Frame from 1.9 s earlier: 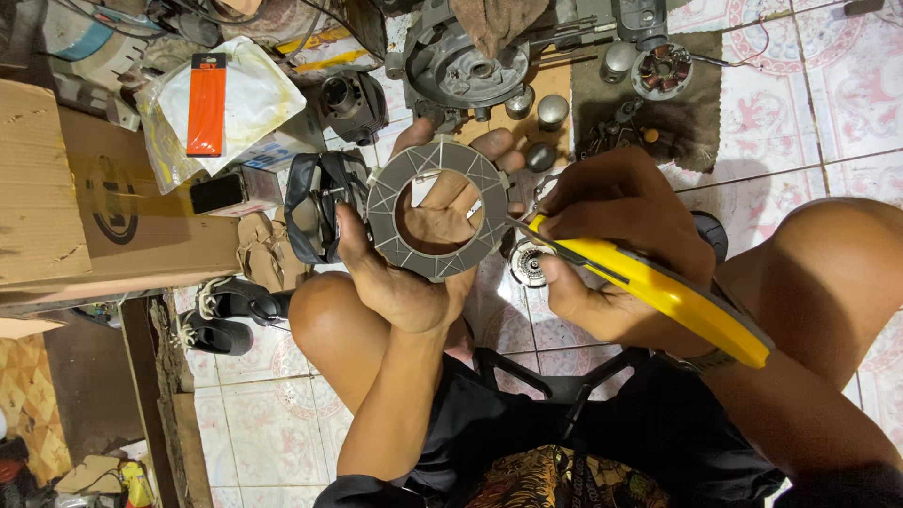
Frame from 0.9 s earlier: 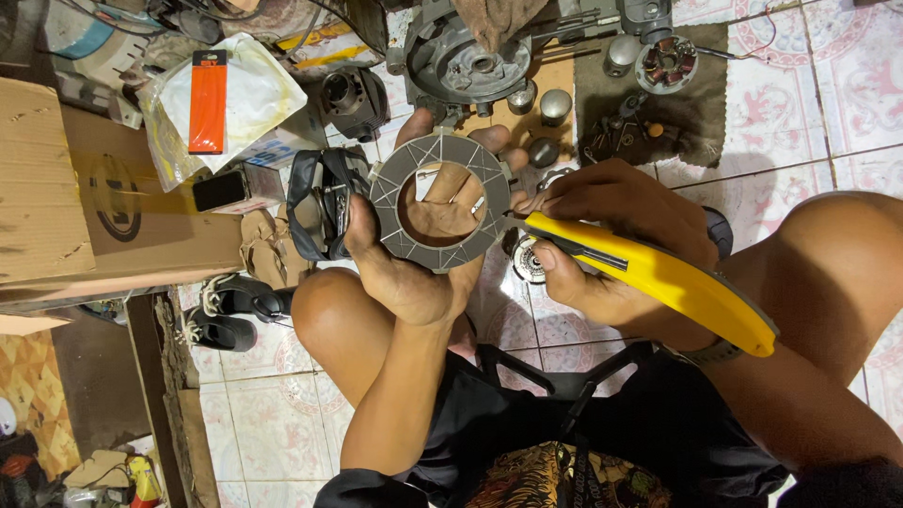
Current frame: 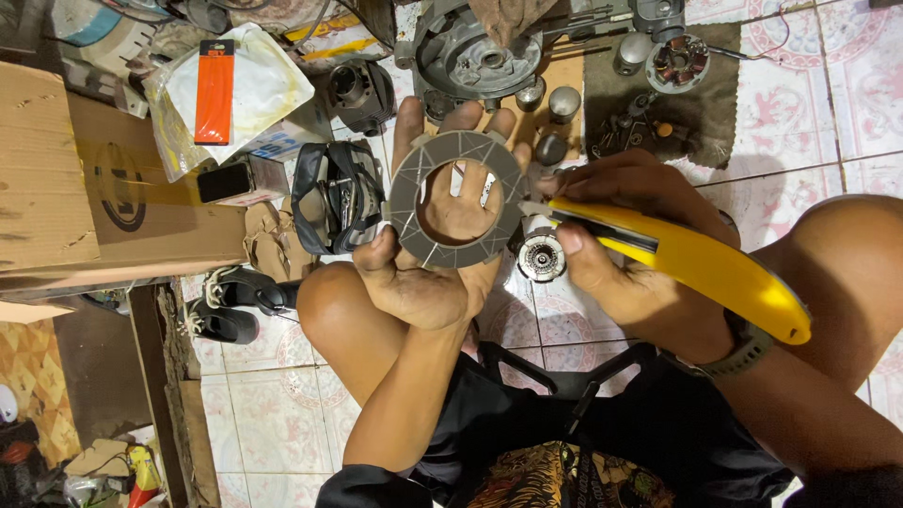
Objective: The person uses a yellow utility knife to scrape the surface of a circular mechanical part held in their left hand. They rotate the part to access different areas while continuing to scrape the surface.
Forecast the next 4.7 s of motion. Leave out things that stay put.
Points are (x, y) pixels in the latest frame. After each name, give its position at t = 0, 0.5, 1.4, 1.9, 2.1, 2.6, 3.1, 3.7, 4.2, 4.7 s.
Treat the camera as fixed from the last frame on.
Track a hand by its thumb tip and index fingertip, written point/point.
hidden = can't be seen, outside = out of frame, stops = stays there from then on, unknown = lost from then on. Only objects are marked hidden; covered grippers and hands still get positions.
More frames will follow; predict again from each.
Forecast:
grooved clutch friction ring: (457, 199) (469, 205) (449, 217) (449, 219) (448, 217) (448, 215) (447, 222) stops
yellow utility knife: (680, 260) (694, 255) (644, 306) (634, 307) (630, 305) (623, 304) (617, 317) (609, 328) stops
left hand: (391, 238)/(412, 114) (395, 233)/(427, 113) (368, 232)/(415, 167) (370, 236)/(416, 171) (370, 235)/(415, 171) (371, 233)/(416, 169) (370, 244)/(408, 182) (378, 247)/(414, 184) stops
right hand: (561, 229)/(573, 199) (575, 231)/(594, 193) (541, 263)/(546, 230) (532, 269)/(535, 242) (535, 272)/(540, 224) (534, 270)/(537, 225) (523, 271)/(534, 236) stops

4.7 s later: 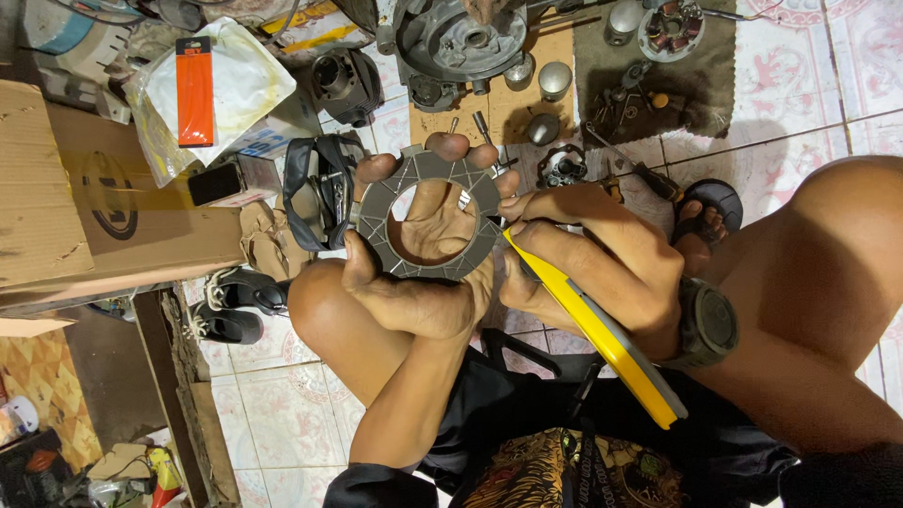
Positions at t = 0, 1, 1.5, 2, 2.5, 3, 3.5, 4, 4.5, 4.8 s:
grooved clutch friction ring: (429, 216) (427, 217) (434, 214) (424, 208) (430, 201) (436, 197) (455, 199) (459, 202) stops
yellow utility knife: (595, 325) (632, 313) (640, 325) (655, 348) (696, 293) (673, 281) (627, 291) (604, 324) (592, 339) (583, 336)
left hand: (355, 247)/(390, 177) (347, 245)/(384, 176) (350, 237)/(394, 168) (344, 232)/(385, 159) (349, 222)/(385, 141) (354, 217)/(390, 130) (364, 213)/(439, 126) (381, 188)/(470, 106) (391, 188)/(480, 131) (392, 189)/(485, 132)
right hand: (502, 264)/(511, 231) (518, 267)/(523, 248) (512, 236)/(493, 228) (572, 276)/(540, 263) (558, 251)/(623, 251) (535, 259)/(550, 233) (512, 272)/(520, 245) (503, 298)/(500, 264) (491, 314)/(486, 278) (487, 318)/(485, 284)

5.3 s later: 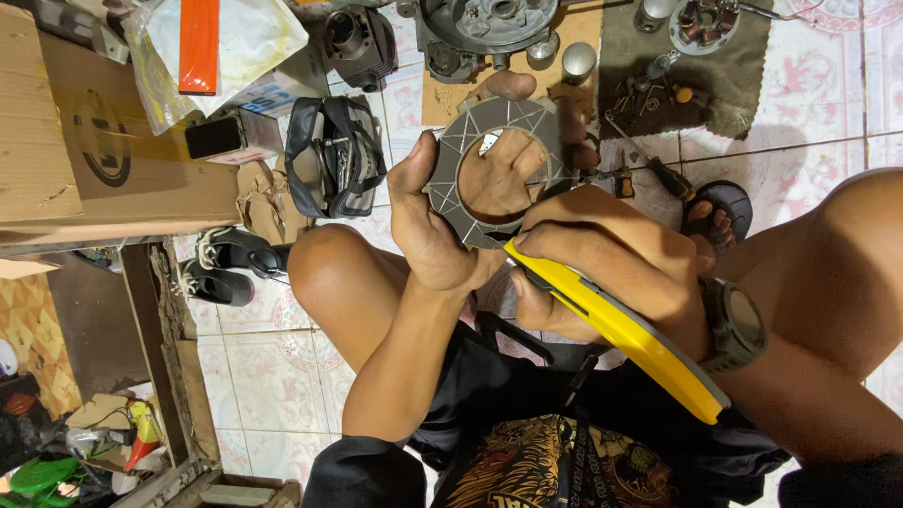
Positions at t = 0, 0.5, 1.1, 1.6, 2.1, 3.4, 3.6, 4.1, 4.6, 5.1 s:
grooved clutch friction ring: (499, 174) (499, 173) (502, 175) (505, 177) (510, 179) (516, 180) stops
yellow utility knife: (618, 322) (609, 326) (611, 336) (615, 341) (626, 344) (645, 329) (652, 320) stops
left hand: (426, 145)/(514, 93) (432, 146)/(513, 101) (437, 146)/(518, 105) (439, 145)/(516, 106) (446, 145)/(525, 107) (449, 149)/(534, 105) (446, 151)/(536, 113) (450, 149)/(536, 112) stops
right hand: (520, 288)/(517, 248) (516, 283)/(517, 254) (518, 307)/(522, 263) (520, 304)/(524, 264) (526, 314)/(529, 267) (535, 281)/(536, 270) (540, 292)/(533, 251) (536, 296)/(534, 265) (542, 292)/(535, 262) (545, 270)/(538, 259)

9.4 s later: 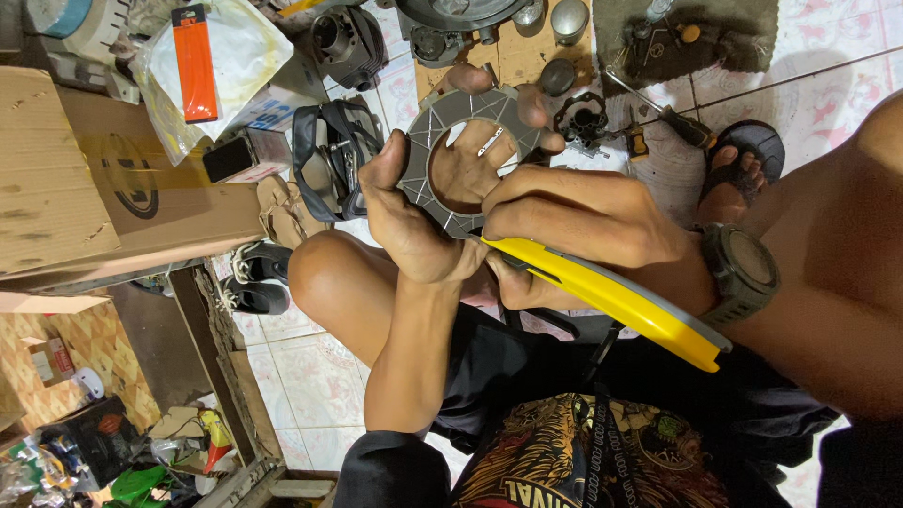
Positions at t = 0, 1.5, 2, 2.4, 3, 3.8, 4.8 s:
grooved clutch friction ring: (470, 164) (470, 159) (450, 153) (435, 152) (413, 171) stops
yellow utility knife: (605, 292) (618, 292) (579, 363) (623, 289) (610, 309) (618, 306) (610, 305)
left hand: (402, 145)/(476, 95) (400, 144)/(480, 84) (367, 148)/(453, 63) (346, 164)/(406, 59) (326, 205)/(366, 98) (329, 209)/(374, 116) (332, 211)/(374, 111)
right hand: (501, 256)/(487, 246) (496, 269)/(491, 246) (503, 295)/(518, 269) (502, 282)/(505, 228) (493, 283)/(490, 253) (495, 276)/(492, 256) (494, 276)/(489, 255)

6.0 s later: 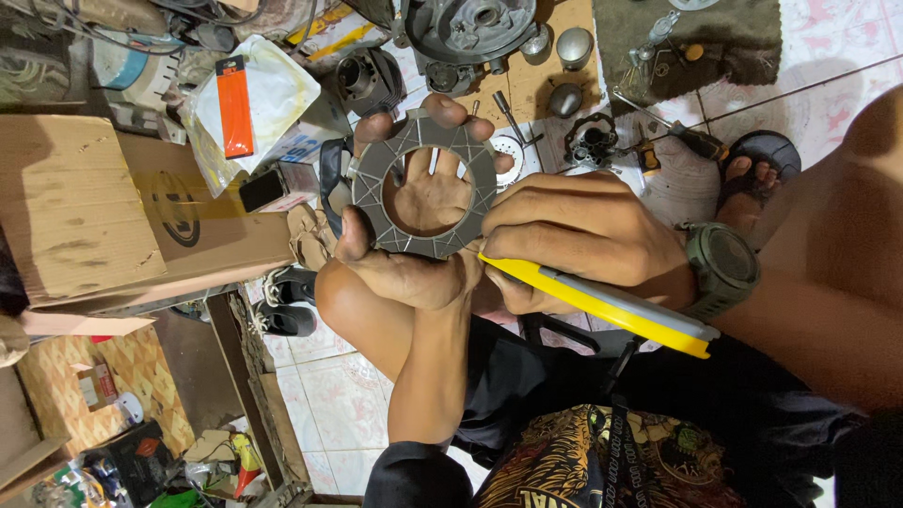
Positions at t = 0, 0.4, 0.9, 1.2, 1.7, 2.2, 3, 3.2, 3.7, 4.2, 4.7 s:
grooved clutch friction ring: (425, 186) (429, 188) (426, 188) (427, 186) (416, 178) (413, 181) (441, 176) (452, 177) (481, 198) (495, 201) (494, 201)
yellow utility knife: (598, 296) (598, 295) (593, 294) (600, 298) (577, 335) (634, 231) (621, 256) (612, 263) (595, 222) (584, 209) (575, 229)
left hand: (352, 220)/(386, 137) (355, 220)/(392, 134) (354, 220)/(388, 136) (356, 219)/(391, 134) (343, 215)/(344, 111) (332, 213)/(338, 122) (360, 175)/(420, 92) (382, 154)/(470, 93) (436, 146)/(533, 127) (452, 152)/(515, 159) (453, 152)/(522, 162)
right hand: (490, 273)/(490, 253) (495, 272)/(488, 252) (491, 270)/(482, 251) (492, 266)/(492, 257) (497, 299)/(449, 241) (505, 259)/(525, 201) (509, 263)/(499, 236) (508, 272)/(494, 235) (491, 273)/(492, 214) (498, 272)/(490, 222) (490, 277)/(485, 224)

